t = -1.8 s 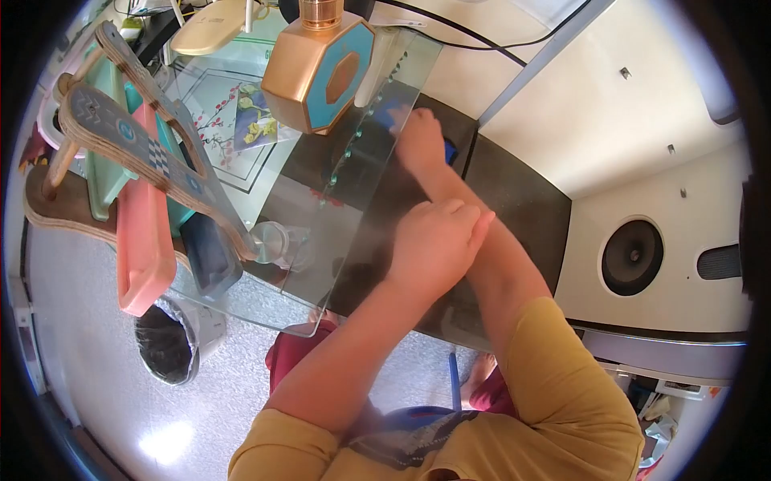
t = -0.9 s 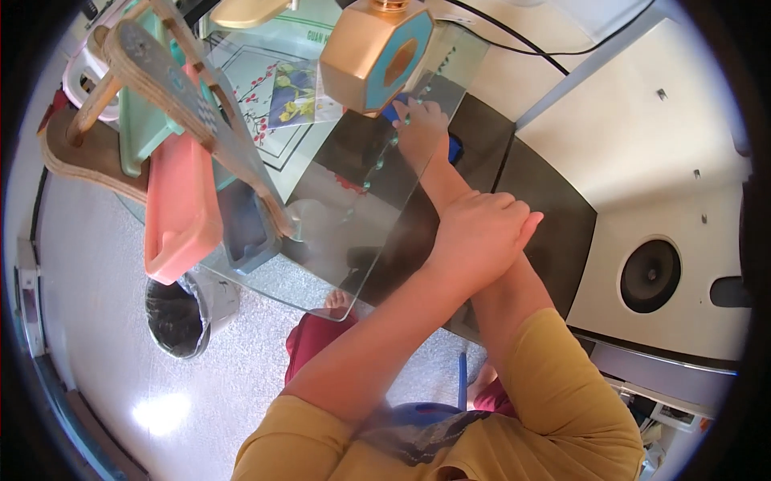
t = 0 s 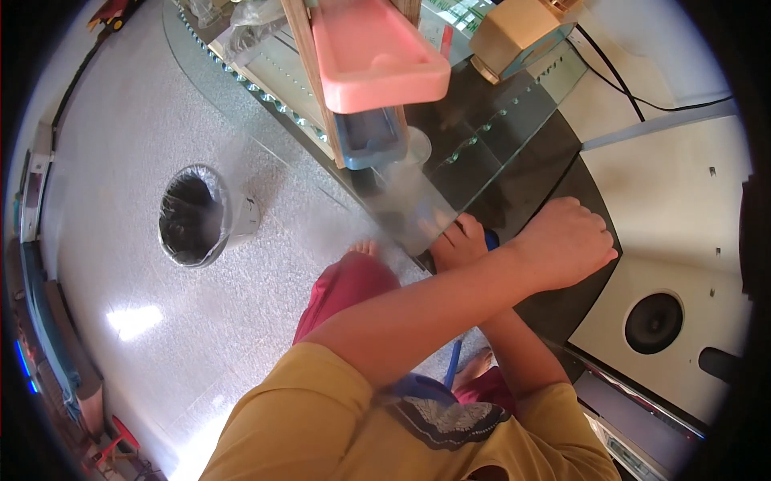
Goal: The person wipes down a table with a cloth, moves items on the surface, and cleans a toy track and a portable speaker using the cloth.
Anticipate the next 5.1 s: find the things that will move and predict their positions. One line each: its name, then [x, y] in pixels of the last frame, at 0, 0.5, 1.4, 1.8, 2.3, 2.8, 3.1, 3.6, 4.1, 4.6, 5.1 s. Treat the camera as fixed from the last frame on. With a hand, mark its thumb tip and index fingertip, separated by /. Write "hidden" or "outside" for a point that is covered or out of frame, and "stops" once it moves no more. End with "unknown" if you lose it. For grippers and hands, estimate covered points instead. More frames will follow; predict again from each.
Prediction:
blue cloth: [464, 234] [406, 231] [570, 264] [521, 286] [522, 285] [556, 316] stops
gold and teal bottle: [520, 30] [520, 30] [520, 30] [520, 30] [500, 24] [605, 220] [585, 232] [610, 226] [641, 249] stops
wooden toy ramp track: [367, 60] [367, 60] [367, 60] [367, 60] [367, 60] [367, 60] [367, 60] [367, 60] [367, 60] [401, 60] [567, 180]
left hand: [605, 258]/[583, 253] [598, 243]/[576, 236] [586, 237]/[562, 230] [590, 159]/[610, 132] [488, 54]/[458, 16] [563, 222]/[580, 178] [559, 213]/[570, 169] [552, 205]/[564, 186] [677, 268]/[716, 263] unknown
right hand: [422, 256]/[421, 223] [408, 257]/[405, 238] [552, 269]/[564, 254] [499, 290]/[510, 271] [497, 292]/[509, 273] [590, 260]/[631, 221] [579, 249]/[597, 239] [607, 237]/[622, 239] [467, 220]/[533, 153] [490, 145]/[493, 110] [594, 265]/[614, 247]

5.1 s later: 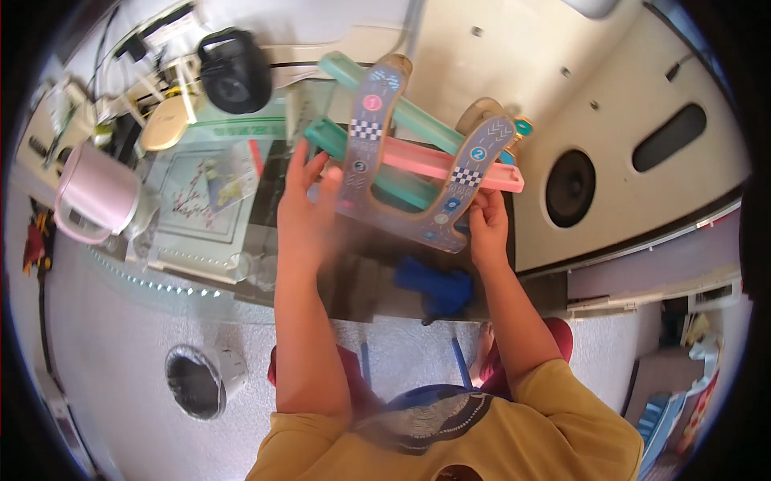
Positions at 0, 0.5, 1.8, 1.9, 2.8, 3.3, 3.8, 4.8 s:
blue cloth: [435, 287] [435, 287] [425, 295] [449, 274] [428, 235] [478, 255] [501, 240] [400, 191]
wooden toy ramp track: [416, 159] [467, 168] [423, 212] [422, 211] [422, 206] [428, 216] [475, 190] [498, 182]
left hand: [327, 169]/[297, 146] [398, 214]/[388, 184] [394, 259]/[392, 211] [395, 259]/[393, 210] [399, 256]/[375, 198] [393, 249]/[385, 203] [415, 243]/[425, 190] [341, 176]/[343, 155]
right hand: [469, 204]/[474, 176] [506, 213]/[510, 195] [434, 316]/[425, 293] [458, 298]/[454, 275] [433, 254]/[430, 233] [467, 230]/[472, 229] [490, 236]/[505, 222] [411, 140]/[400, 154]

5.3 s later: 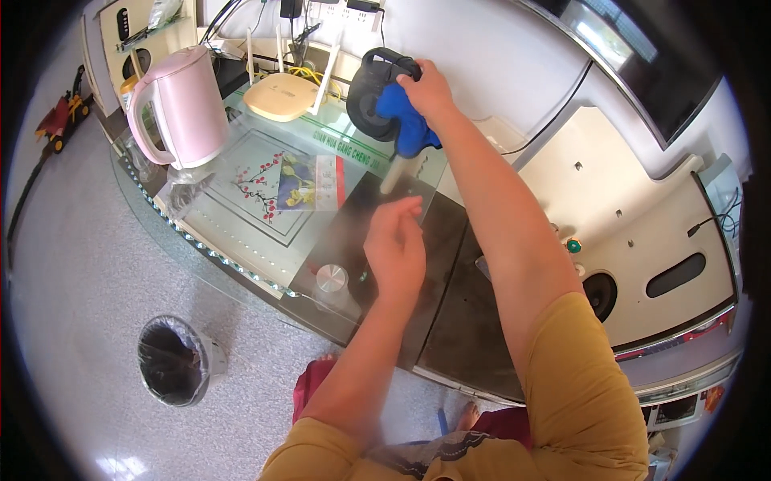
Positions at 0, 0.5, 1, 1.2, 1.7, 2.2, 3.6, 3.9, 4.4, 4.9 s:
blue cloth: [407, 121] [530, 294] [504, 331] [497, 334] [495, 330] [512, 321] [490, 331] [489, 337] [504, 325] [511, 326]
black portable speaker: [379, 96] [493, 255] [462, 318] [457, 321] [445, 313] [453, 320] [437, 295] [448, 301] [468, 300] [474, 316]
left hand: [405, 214]/[417, 198] [470, 267]/[442, 198] [467, 308]/[437, 284] [464, 309]/[435, 289] [466, 303]/[438, 283] [469, 309]/[452, 285] [454, 278]/[432, 266] [471, 288]/[441, 272] [485, 336]/[462, 273] [474, 353]/[478, 285]
right hand: [399, 76]/[414, 62] [529, 253]/[523, 222] [517, 318]/[522, 314] [484, 340]/[505, 320] [484, 337]/[504, 319] [502, 322]/[512, 311] [482, 330]/[491, 321] [478, 342]/[490, 328] [494, 326]/[507, 314] [500, 327]/[520, 313]

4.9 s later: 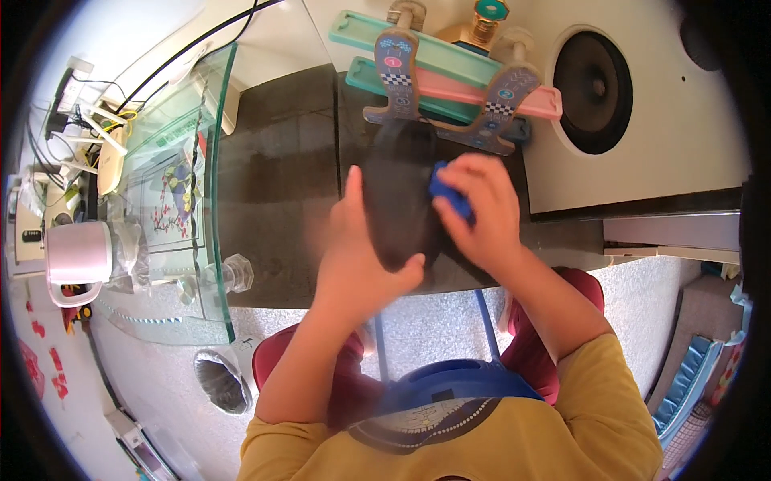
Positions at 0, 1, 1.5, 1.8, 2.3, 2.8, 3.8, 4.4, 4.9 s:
blue cloth: [449, 192] [430, 227] [465, 200] [417, 219] [401, 238] [424, 207] [420, 221] [430, 197] [445, 198]
black portable speaker: [401, 195] [287, 151] [390, 177] [372, 172] [353, 189] [384, 194] [376, 204] [380, 206] [394, 205]
left hand: [409, 260]/[349, 168] [305, 216]/[244, 164] [366, 230]/[348, 163] [385, 218]/[306, 166] [350, 205]/[286, 171] [383, 217]/[334, 172] [400, 222]/[325, 174] [386, 213]/[328, 171] [364, 196]/[359, 181]
right hand: [438, 199]/[447, 170] [422, 225]/[421, 207] [448, 192]/[453, 159] [413, 234]/[410, 197] [404, 254]/[390, 227] [420, 221]/[413, 191] [412, 231]/[410, 209] [420, 189]/[419, 171] [433, 185]/[434, 161]

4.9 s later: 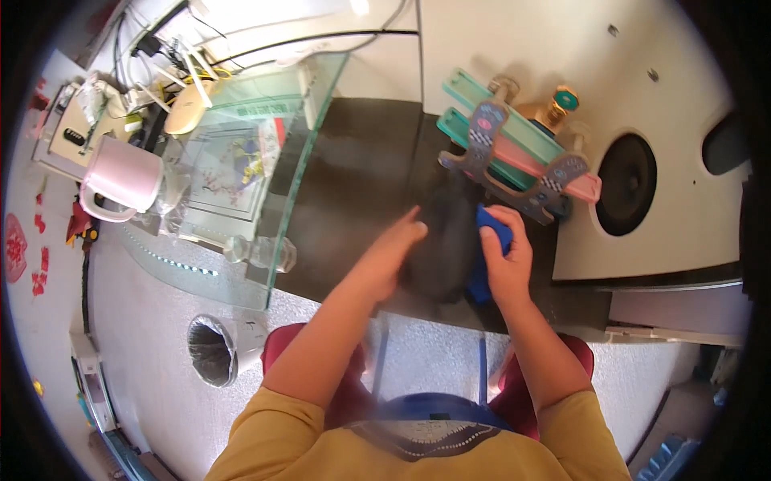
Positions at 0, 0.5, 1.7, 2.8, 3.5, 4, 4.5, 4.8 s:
blue cloth: [488, 247] [469, 246] [478, 274] [479, 177] [474, 221] [486, 234] [494, 225] [484, 231]
wooden toy ramp track: [518, 154] [518, 154] [518, 154] [415, 97] stops
black portable speaker: [443, 240] [429, 240] [405, 228] [426, 240] [455, 237] [457, 232] [457, 181] [470, 199]
left hand: [421, 225]/[415, 212] [425, 212]/[409, 195] [384, 202]/[362, 198] [416, 209]/[385, 201] [439, 217]/[418, 197] [454, 218]/[427, 201] [459, 231]/[410, 167] [471, 249]/[426, 179]
right hand: [481, 233]/[488, 213] [458, 243]/[467, 213] [474, 244]/[485, 228] [467, 129]/[489, 127] [476, 245]/[475, 224] [485, 243]/[489, 214] [497, 228]/[506, 195] [489, 241]/[497, 208]

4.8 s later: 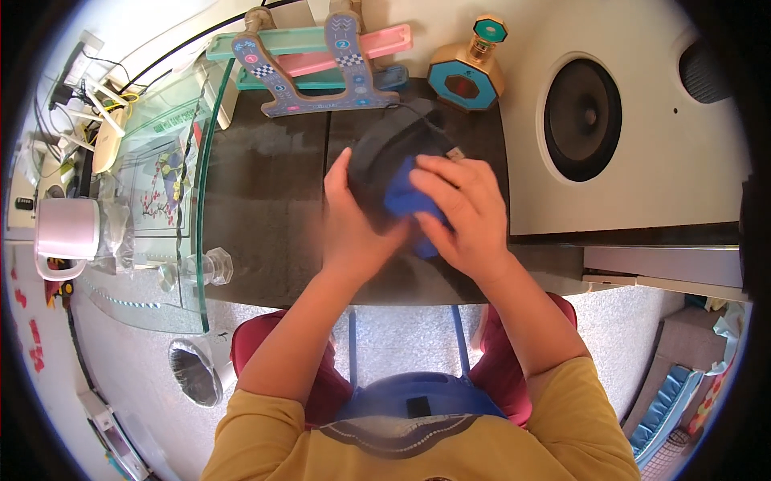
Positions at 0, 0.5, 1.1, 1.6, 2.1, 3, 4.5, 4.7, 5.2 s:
blue cloth: [412, 198] [469, 189] [439, 212] [436, 210] [438, 212] [395, 218] [428, 195] [435, 190] [446, 187]
black portable speaker: [395, 162] [419, 182] [418, 173] [379, 148] [363, 161] [377, 155] [380, 167] [379, 163] [383, 168]
left hand: [409, 218]/[341, 152] [411, 219]/[372, 154] [407, 218]/[374, 155] [395, 200]/[329, 140] [366, 181]/[308, 141] [365, 179]/[341, 157] [373, 180]/[346, 170] [373, 177]/[345, 168] [375, 174]/[348, 165]
right hand: [422, 208]/[420, 170] [470, 168]/[478, 143] [442, 200]/[448, 172] [439, 167]/[445, 158] [434, 173]/[438, 165] [398, 234]/[390, 203] [425, 188]/[435, 163] [429, 184]/[437, 160] [437, 178]/[444, 154]

